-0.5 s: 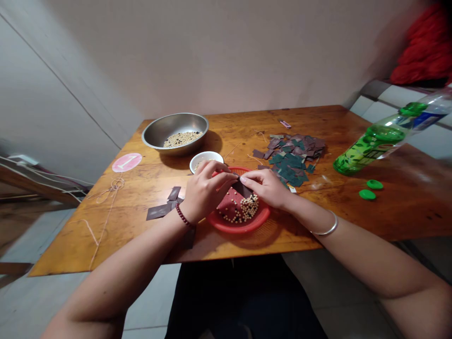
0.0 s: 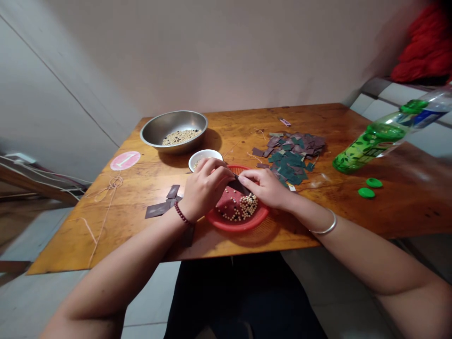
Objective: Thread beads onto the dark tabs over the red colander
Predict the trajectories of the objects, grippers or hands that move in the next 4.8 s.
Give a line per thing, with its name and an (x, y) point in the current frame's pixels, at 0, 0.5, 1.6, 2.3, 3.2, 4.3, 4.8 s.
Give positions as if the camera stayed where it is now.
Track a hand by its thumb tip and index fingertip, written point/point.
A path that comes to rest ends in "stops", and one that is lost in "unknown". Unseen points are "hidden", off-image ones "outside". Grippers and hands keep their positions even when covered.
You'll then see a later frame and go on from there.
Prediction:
dark brown tabs: (239, 186) (238, 187) (238, 189) (238, 187) (237, 187) (235, 180) (235, 178)
left hand: (231, 178)/(230, 176) (232, 180)/(231, 178) (233, 182)/(226, 177) (231, 179)/(219, 176) stops
right hand: (239, 179)/(241, 189) (239, 180)/(241, 191) (238, 182)/(234, 189) (239, 181)/(234, 188) (239, 184)/(233, 188) (238, 181)/(230, 181) (238, 180)/(231, 175)

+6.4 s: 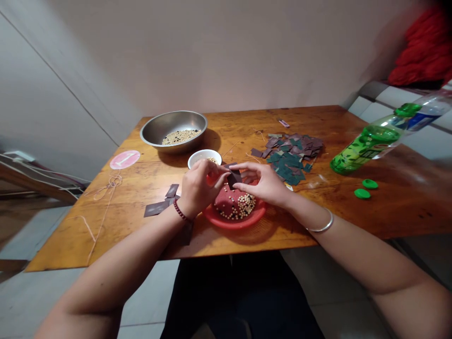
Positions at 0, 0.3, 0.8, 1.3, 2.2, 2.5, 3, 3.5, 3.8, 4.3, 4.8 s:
left hand: (225, 175)/(214, 176) (226, 175)/(216, 175) (227, 176)/(220, 173) (227, 176)/(220, 172) (229, 178)/(222, 173) stops

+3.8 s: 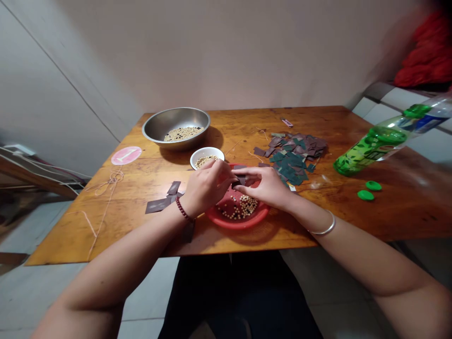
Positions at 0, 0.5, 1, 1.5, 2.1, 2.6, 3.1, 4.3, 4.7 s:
right hand: (236, 189)/(230, 173) (236, 191)/(231, 170) (237, 190)/(231, 173) (243, 179)/(236, 160) (239, 185)/(233, 176) (240, 186)/(233, 176) (241, 184)/(233, 176) (242, 184)/(232, 178) (243, 181)/(233, 176)

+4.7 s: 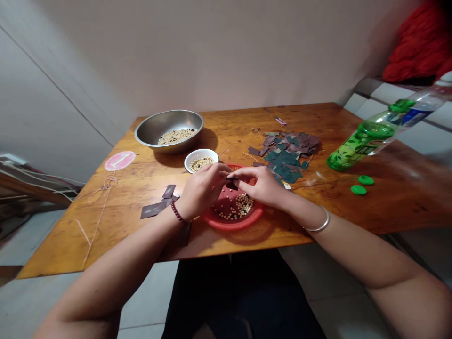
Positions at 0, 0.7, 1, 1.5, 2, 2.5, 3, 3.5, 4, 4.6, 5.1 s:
dark brown tabs: (232, 183) (230, 185) (231, 187) (232, 190) (233, 192) (234, 192) (234, 183) (234, 181) (235, 181) (234, 185) (233, 186)
left hand: (226, 180)/(229, 173) (231, 183)/(228, 172) (231, 184)/(227, 172) (230, 184)/(228, 173) (233, 187)/(228, 171) (234, 191)/(229, 173) (235, 194)/(229, 171) (236, 192)/(231, 170) (236, 191)/(231, 171) (235, 186)/(226, 171) (231, 183)/(227, 181)
right hand: (237, 182)/(227, 177) (233, 189)/(224, 182) (233, 190)/(226, 186) (231, 187)/(224, 184) (232, 188)/(225, 187) (232, 189)/(226, 190) (232, 186)/(227, 181) (233, 180)/(227, 176) (232, 184)/(228, 180) (232, 182)/(227, 177) (234, 181)/(224, 177)

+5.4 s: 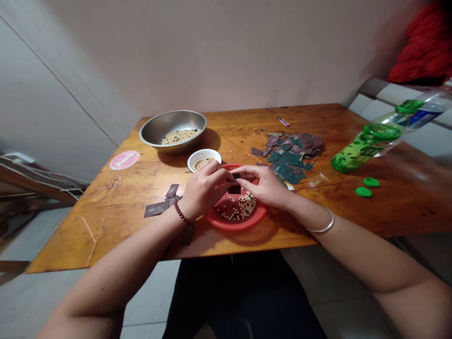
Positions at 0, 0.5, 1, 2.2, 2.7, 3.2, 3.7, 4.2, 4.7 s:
right hand: (237, 182)/(227, 176) (238, 181)/(227, 173) (240, 181)/(227, 172) (240, 183)/(232, 168) (238, 182)/(233, 169) (240, 182)/(235, 170) (239, 180)/(236, 169) (239, 180)/(236, 170) (240, 182)/(233, 165)

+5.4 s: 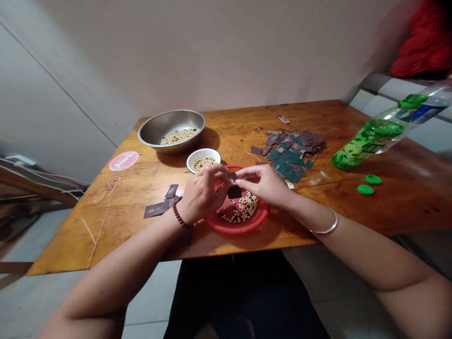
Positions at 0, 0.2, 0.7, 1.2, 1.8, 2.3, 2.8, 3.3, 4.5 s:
left hand: (231, 184)/(226, 170) (229, 183)/(222, 174) (229, 183)/(221, 178) (229, 180)/(220, 178) (230, 183)/(223, 182) (229, 182)/(222, 182) (226, 177)/(212, 179) (230, 182)/(221, 182) (229, 179)/(223, 170)

